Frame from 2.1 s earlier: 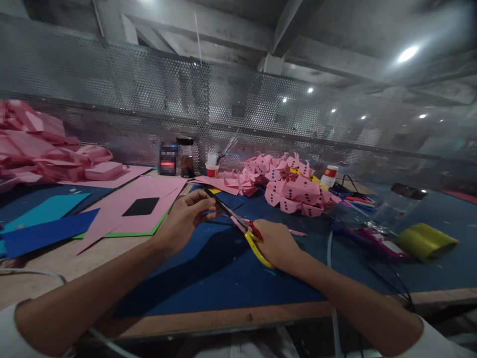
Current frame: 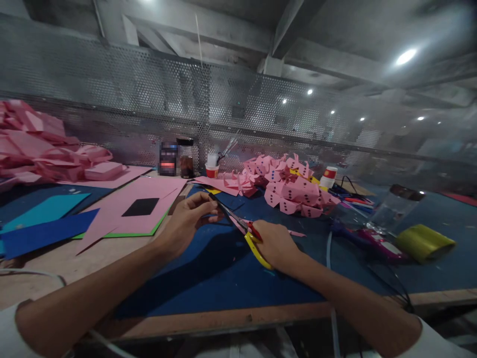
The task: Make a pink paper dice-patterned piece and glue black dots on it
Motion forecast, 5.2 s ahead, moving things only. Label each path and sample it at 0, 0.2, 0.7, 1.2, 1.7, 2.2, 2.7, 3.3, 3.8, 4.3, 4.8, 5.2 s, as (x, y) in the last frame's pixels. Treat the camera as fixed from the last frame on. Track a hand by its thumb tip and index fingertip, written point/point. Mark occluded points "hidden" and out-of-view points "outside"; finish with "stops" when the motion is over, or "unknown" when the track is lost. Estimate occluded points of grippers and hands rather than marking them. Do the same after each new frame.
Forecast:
yellow and red handled scissors: (247, 229) (246, 228) (246, 229) (246, 229) (247, 229) (247, 229) (251, 224) (252, 219) (255, 215) (264, 207) stops
black paper strip: (220, 204) (219, 204) (221, 207) (222, 209) (222, 209) (223, 209) (223, 211) (228, 216) (234, 221) (236, 215) (223, 224) (219, 218)
left hand: (219, 204)/(214, 206) (219, 204)/(214, 206) (221, 206)/(215, 209) (223, 207)/(217, 212) (224, 208)/(218, 211) (223, 208)/(217, 211) (222, 207)/(217, 210) (227, 212)/(221, 216) (226, 211)/(223, 215) (222, 208)/(221, 214) (221, 224)/(214, 234) (214, 222)/(217, 221)
right hand: (248, 233)/(255, 235) (249, 232)/(254, 234) (249, 233)/(255, 236) (249, 232)/(254, 234) (249, 233)/(254, 236) (249, 233)/(254, 235) (252, 230)/(256, 236) (242, 229)/(247, 235) (246, 228)/(250, 234) (253, 216)/(256, 224) stops

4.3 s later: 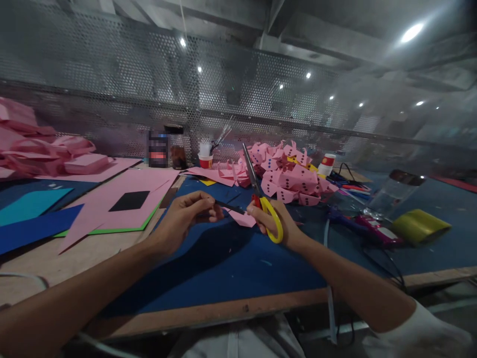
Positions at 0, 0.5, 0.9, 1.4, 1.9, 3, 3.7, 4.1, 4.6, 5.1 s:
yellow and red handled scissors: (259, 197) (260, 195) (258, 197) (257, 198) (257, 198) (261, 195) (256, 200) (254, 200) (246, 211) (250, 206)
black paper strip: (230, 207) (218, 216) (214, 209) (215, 210) (216, 198) (231, 206) (226, 210) (224, 211) (230, 216) (233, 209)
left hand: (215, 200)/(214, 206) (215, 217)/(208, 227) (208, 214)/(211, 213) (212, 216)/(212, 217) (211, 206)/(212, 202) (222, 212)/(219, 210) (220, 213)/(219, 203) (222, 211)/(220, 208) (233, 218)/(227, 215) (236, 215)/(234, 214)
right hand: (248, 207)/(251, 215) (248, 205)/(252, 212) (249, 206)/(251, 213) (246, 209)/(250, 213) (246, 210)/(251, 214) (249, 205)/(254, 211) (245, 211)/(250, 218) (244, 211)/(251, 219) (235, 227)/(241, 228) (239, 224)/(242, 224)

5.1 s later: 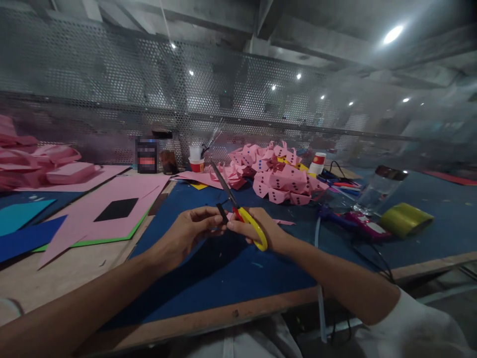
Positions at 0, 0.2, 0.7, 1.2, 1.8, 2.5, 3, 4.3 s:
yellow and red handled scissors: (238, 209) (237, 210) (236, 212) (237, 217) (232, 225) stops
black paper strip: (222, 213) (223, 216) (221, 215) (214, 211) (209, 206) stops
left hand: (225, 219)/(223, 217) (225, 221)/(226, 219) (225, 219)/(219, 220) (211, 206)/(208, 209) (203, 200)/(201, 204) stops
right hand: (227, 227)/(232, 227) (228, 228)/(239, 237) (223, 230)/(231, 231) (226, 227)/(240, 228) (223, 234)/(238, 233) (225, 232)/(241, 229) stops

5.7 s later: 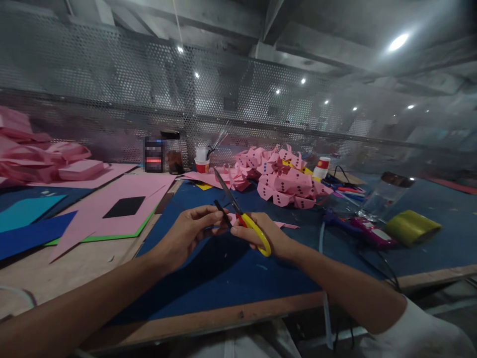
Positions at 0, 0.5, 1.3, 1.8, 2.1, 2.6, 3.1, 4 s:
black paper strip: (223, 214) (229, 225) (218, 208) (205, 204) (206, 201) stops
left hand: (223, 215)/(223, 221) (232, 229)/(231, 233) (219, 209)/(218, 208) (210, 200)/(208, 199) (209, 200)/(207, 201) (211, 201)/(208, 204) stops
right hand: (230, 231)/(238, 233) (233, 221)/(239, 226) (240, 225)/(245, 226) (240, 225)/(248, 227) (240, 225)/(249, 229) stops

